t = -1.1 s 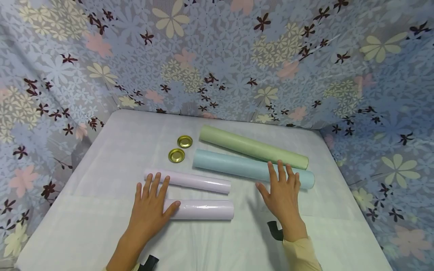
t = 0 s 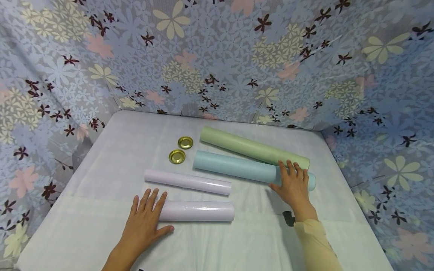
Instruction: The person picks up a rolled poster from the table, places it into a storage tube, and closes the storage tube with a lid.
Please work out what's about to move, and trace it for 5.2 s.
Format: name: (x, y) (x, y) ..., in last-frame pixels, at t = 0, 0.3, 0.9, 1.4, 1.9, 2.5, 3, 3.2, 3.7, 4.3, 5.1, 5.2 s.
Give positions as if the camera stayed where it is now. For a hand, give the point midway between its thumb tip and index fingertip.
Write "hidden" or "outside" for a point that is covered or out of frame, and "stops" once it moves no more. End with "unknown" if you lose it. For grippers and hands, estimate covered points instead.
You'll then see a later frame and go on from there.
thick white rolled poster: (188, 212) (188, 212) (188, 212) (188, 212) (188, 212) (188, 212) (187, 212) (187, 212) (185, 208) (178, 198) (170, 185) (170, 183)
light blue storage tube: (253, 170) (253, 170) (253, 170) (253, 170) (253, 170) (253, 170) (253, 171) (253, 171) (256, 171) (261, 168) (271, 161) (272, 162)
left hand: (176, 210) (175, 210) (171, 209) (171, 210) (171, 210) (170, 210) (169, 210) (169, 210) (166, 206) (159, 198) (153, 188) (152, 186)

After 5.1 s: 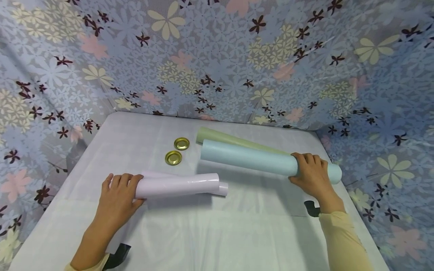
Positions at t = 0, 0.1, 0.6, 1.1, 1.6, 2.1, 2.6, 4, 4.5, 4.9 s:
thick white rolled poster: (167, 186) (166, 184) (158, 174) (156, 169) (150, 163) (149, 158) (149, 156) (155, 158) stops
light blue storage tube: (267, 161) (268, 161) (274, 160) (280, 159) (285, 158) (286, 159) (285, 160) stops
left hand: (149, 189) (148, 188) (141, 177) (138, 171) (133, 166) (132, 161) (134, 159) (139, 160) stops
right hand: (296, 166) (297, 166) (303, 164) (309, 163) stops

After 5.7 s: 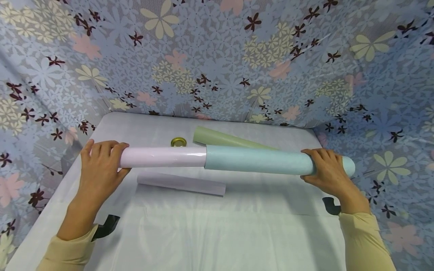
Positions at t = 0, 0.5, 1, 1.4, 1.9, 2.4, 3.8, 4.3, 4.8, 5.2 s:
thick white rolled poster: (153, 157) (159, 157) (167, 157) (173, 157) (179, 157) (184, 158) (185, 160) (187, 160) (186, 160) (181, 158)
light blue storage tube: (277, 161) (276, 161) (275, 161) (275, 161) (273, 161) (272, 161) (265, 162) (264, 162) (265, 162) (269, 162)
left hand: (134, 155) (139, 155) (148, 155) (154, 155) (161, 155) (168, 156) (190, 159) (193, 160) (193, 160) (181, 161)
right hand: (307, 164) (305, 163) (304, 162) (304, 163) (302, 163) (301, 163) (294, 163) (293, 164) (294, 163) (298, 163)

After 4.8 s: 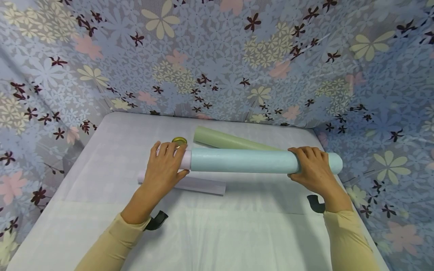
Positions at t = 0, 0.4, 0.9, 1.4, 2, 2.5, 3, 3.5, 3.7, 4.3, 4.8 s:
thick white rolled poster: (186, 159) (181, 157) (179, 157) (178, 158) (176, 158) (177, 158) (180, 159) (184, 159) (186, 159) (189, 159) (191, 159)
left hand: (193, 159) (181, 160) (164, 157) (165, 157) (168, 158) (170, 157) (175, 158) (184, 159) (187, 159) (194, 158) (197, 158)

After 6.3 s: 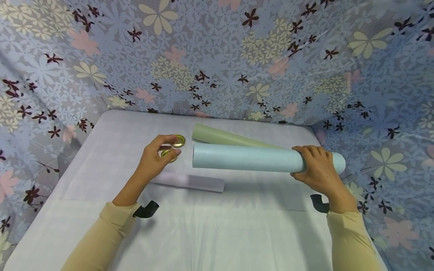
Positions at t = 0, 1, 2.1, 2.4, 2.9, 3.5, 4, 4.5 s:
round gold metal lid: (169, 155) (169, 155) (172, 154) (172, 153) (172, 154) (171, 155) (170, 153) (164, 146)
left hand: (185, 145) (179, 143) (180, 151) (179, 153) (179, 154) (179, 155) (179, 154) (175, 145)

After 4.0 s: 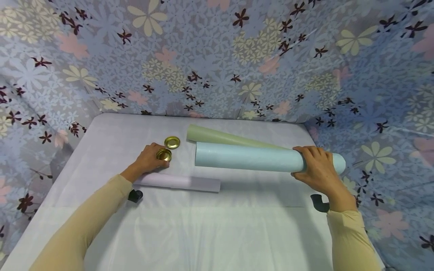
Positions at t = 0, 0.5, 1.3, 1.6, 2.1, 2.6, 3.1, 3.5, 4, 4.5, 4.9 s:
round gold metal lid: (163, 155) (158, 147) (158, 141) (162, 143) (172, 145) (180, 149) (183, 153) (184, 155) (186, 158) stops
left hand: (174, 155) (169, 147) (169, 139) (172, 142) (180, 146) (187, 149) (190, 152) (192, 155) (195, 159) stops

